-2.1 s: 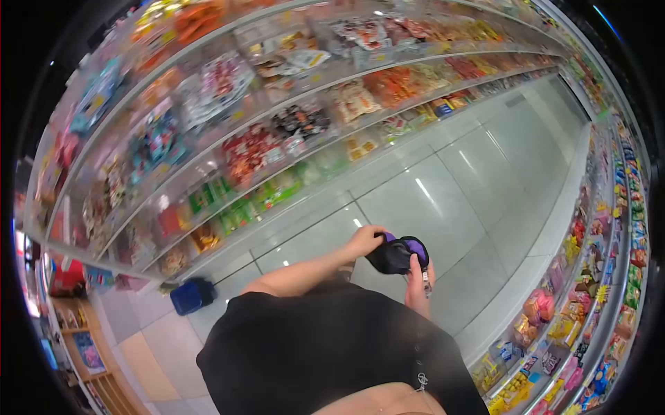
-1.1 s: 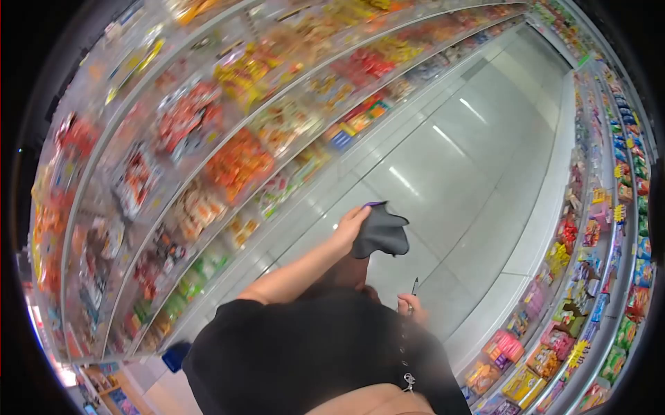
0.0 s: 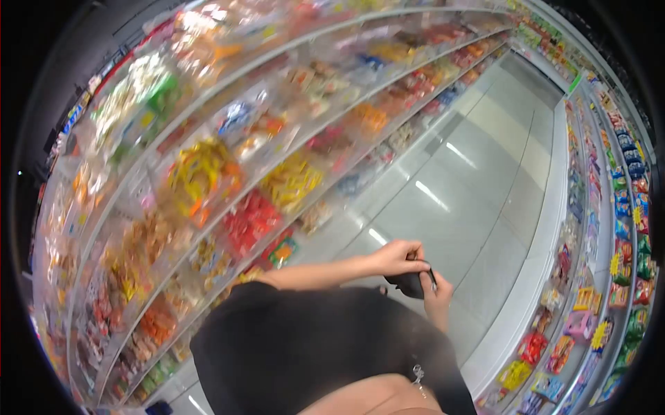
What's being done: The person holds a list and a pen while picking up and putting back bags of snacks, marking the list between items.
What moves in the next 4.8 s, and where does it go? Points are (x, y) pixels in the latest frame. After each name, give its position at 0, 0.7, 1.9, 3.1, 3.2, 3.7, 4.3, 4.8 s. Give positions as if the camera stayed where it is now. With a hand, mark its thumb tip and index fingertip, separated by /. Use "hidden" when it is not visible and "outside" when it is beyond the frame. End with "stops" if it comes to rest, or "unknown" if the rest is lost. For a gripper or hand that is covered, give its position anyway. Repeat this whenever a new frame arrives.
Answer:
black and purple face mask: (409, 282) (493, 159) (516, 105) (523, 84) (527, 85) (524, 97) (526, 90) (521, 93)
black and clear pen: (433, 280) hidden (522, 115) (527, 90) (530, 85) hidden hidden hidden
left hand: (425, 268)/(418, 264) (466, 120)/(464, 132) (513, 88)/(512, 91) (525, 72)/(522, 77) (520, 73)/(515, 78) (521, 99)/(523, 97) (515, 89)/(512, 90) (518, 92)/(519, 89)
right hand: (423, 274)/(424, 278) (497, 152)/(498, 158) (518, 114)/(519, 115) (523, 89)/(522, 89) (527, 85)/(526, 85) (528, 96)/(525, 93) (525, 91)/(522, 91) (522, 92)/(520, 91)

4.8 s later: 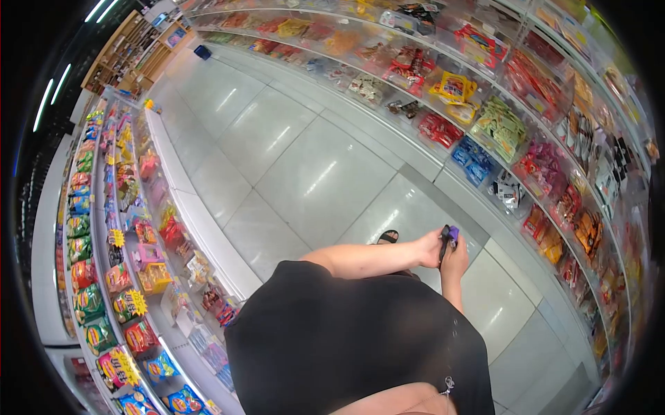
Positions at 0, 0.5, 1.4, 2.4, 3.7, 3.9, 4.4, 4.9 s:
black and purple face mask: (449, 239) (453, 240) (469, 256) (539, 341) (578, 393) (581, 386) (592, 381) (589, 387)
left hand: (447, 226)/(462, 240) (448, 211)/(460, 220) (478, 237)/(480, 236) (548, 284)/(543, 288) (614, 336)/(613, 335) (613, 334)/(611, 333) (615, 346)/(613, 345) (605, 376)/(601, 377)
right hand: (451, 242)/(454, 235) (466, 235)/(463, 231) (472, 253)/(470, 248) (541, 341)/(544, 339) (581, 394)/(578, 394) (585, 386)/(582, 389) (594, 383)/(591, 385) (590, 389)/(590, 390)

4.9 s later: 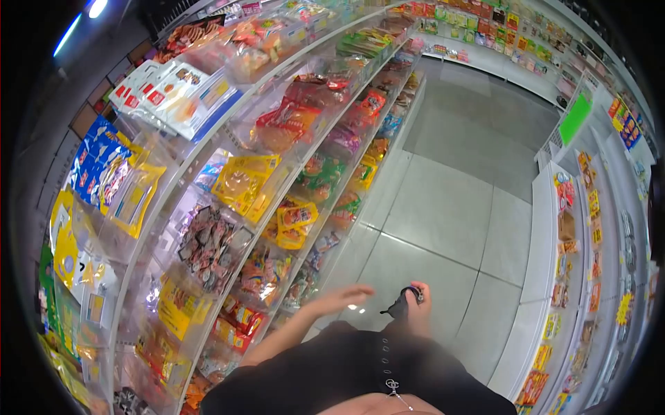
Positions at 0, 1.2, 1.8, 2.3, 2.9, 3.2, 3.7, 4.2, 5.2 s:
black and purple face mask: (402, 305) (456, 202) (460, 128) (449, 127) (453, 154) (456, 146) (452, 156) (445, 153) (397, 200)
right hand: (409, 292)/(413, 285) (457, 194)/(459, 195) (460, 129)/(457, 127) (455, 118)/(448, 117) (454, 136)/(450, 139) (449, 135)/(446, 137) (444, 141)/(446, 149) (436, 135)/(439, 143) (387, 194)/(392, 192)

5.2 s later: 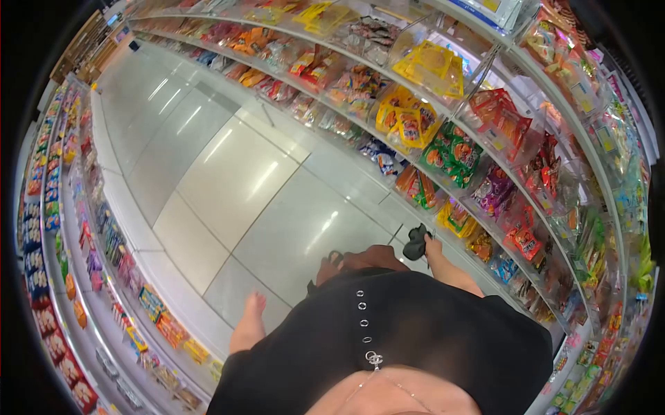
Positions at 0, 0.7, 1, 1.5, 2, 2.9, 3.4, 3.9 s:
black and purple face mask: (416, 244) (324, 188) (318, 171) (298, 137) (278, 103) hidden hidden hidden
left hand: (255, 288)/(258, 290) (279, 240)/(278, 242) (228, 203)/(229, 207) (226, 157)/(229, 161) outside outside unknown
right hand: (424, 232)/(426, 240) (321, 183)/(328, 179) (318, 163)/(322, 164) (341, 179)/(348, 186) (276, 99)/(287, 96) (322, 126)/(331, 123) stops

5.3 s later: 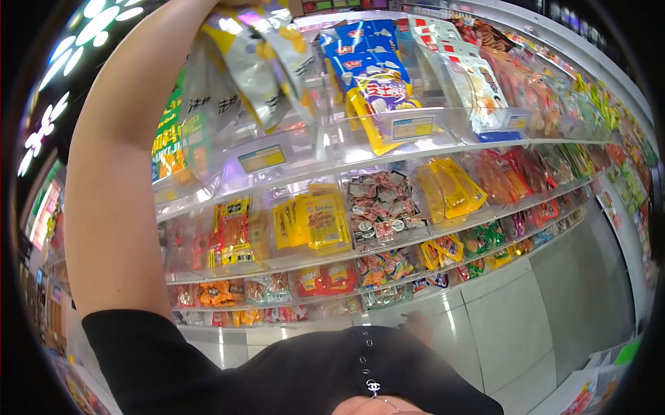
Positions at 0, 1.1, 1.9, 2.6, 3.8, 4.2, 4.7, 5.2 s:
black and purple face mask: hidden hidden hidden hidden (465, 250) (429, 227) (433, 238) (438, 228)
black and clear pen: hidden (410, 320) hidden hidden hidden (464, 203) hidden hidden
bunch of yellow and white snack bags: (255, 64) (254, 95) (269, 107) stops
handwritten paper list: hidden hidden hidden hidden (352, 363) (363, 399) (389, 366) (457, 307)
left hand: (251, 5)/(242, 5) (238, 73)/(268, 45) (345, 38)/(328, 10) (328, 21)/(326, 18) (333, 351)/(348, 336) (349, 391)/(358, 372) (376, 372)/(364, 354) (454, 319)/(431, 301)
right hand: (407, 323)/(409, 316) (407, 325)/(409, 316) (422, 335)/(425, 327) (430, 329)/(433, 322) (473, 209)/(463, 211) (445, 220)/(437, 211) (438, 214)/(437, 204) (438, 210)/(436, 190)

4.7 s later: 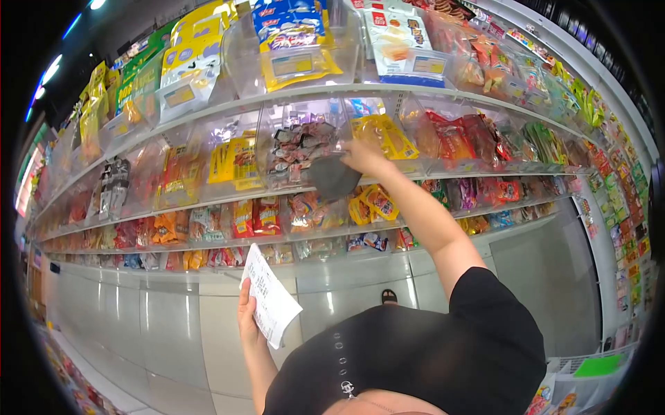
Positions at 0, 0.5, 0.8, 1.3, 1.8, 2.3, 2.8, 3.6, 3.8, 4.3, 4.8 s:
black and purple face mask: (334, 177) (338, 168) (345, 166) (367, 157) stops
black and clear pen: hidden hidden hidden (399, 159) (424, 161) (426, 170) (413, 193) (416, 193) (422, 197) stops
handwritten paper list: (270, 297) (327, 239) (360, 205) (367, 186) (380, 167) (376, 170) (363, 205) (358, 211) (365, 210) (367, 211) (372, 212)
left hand: (254, 298)/(249, 279) (319, 249)/(293, 223) (353, 212)/(333, 190) (363, 192)/(339, 165) (359, 160)/(359, 153) (360, 165)/(363, 160) (369, 172)/(394, 167) (361, 178)/(372, 188) (364, 178)/(383, 182) (366, 182)/(388, 176) (372, 183)/(389, 188)
right hand: (342, 154)/(345, 147) (342, 150)/(340, 131) (354, 154)/(353, 151) (389, 160)/(382, 158) (405, 164)/(394, 162) (410, 177)/(400, 176) (396, 205)/(388, 206) (419, 179)/(401, 195) (403, 200)/(403, 202) (404, 193)/(408, 197) (406, 192)/(410, 201)

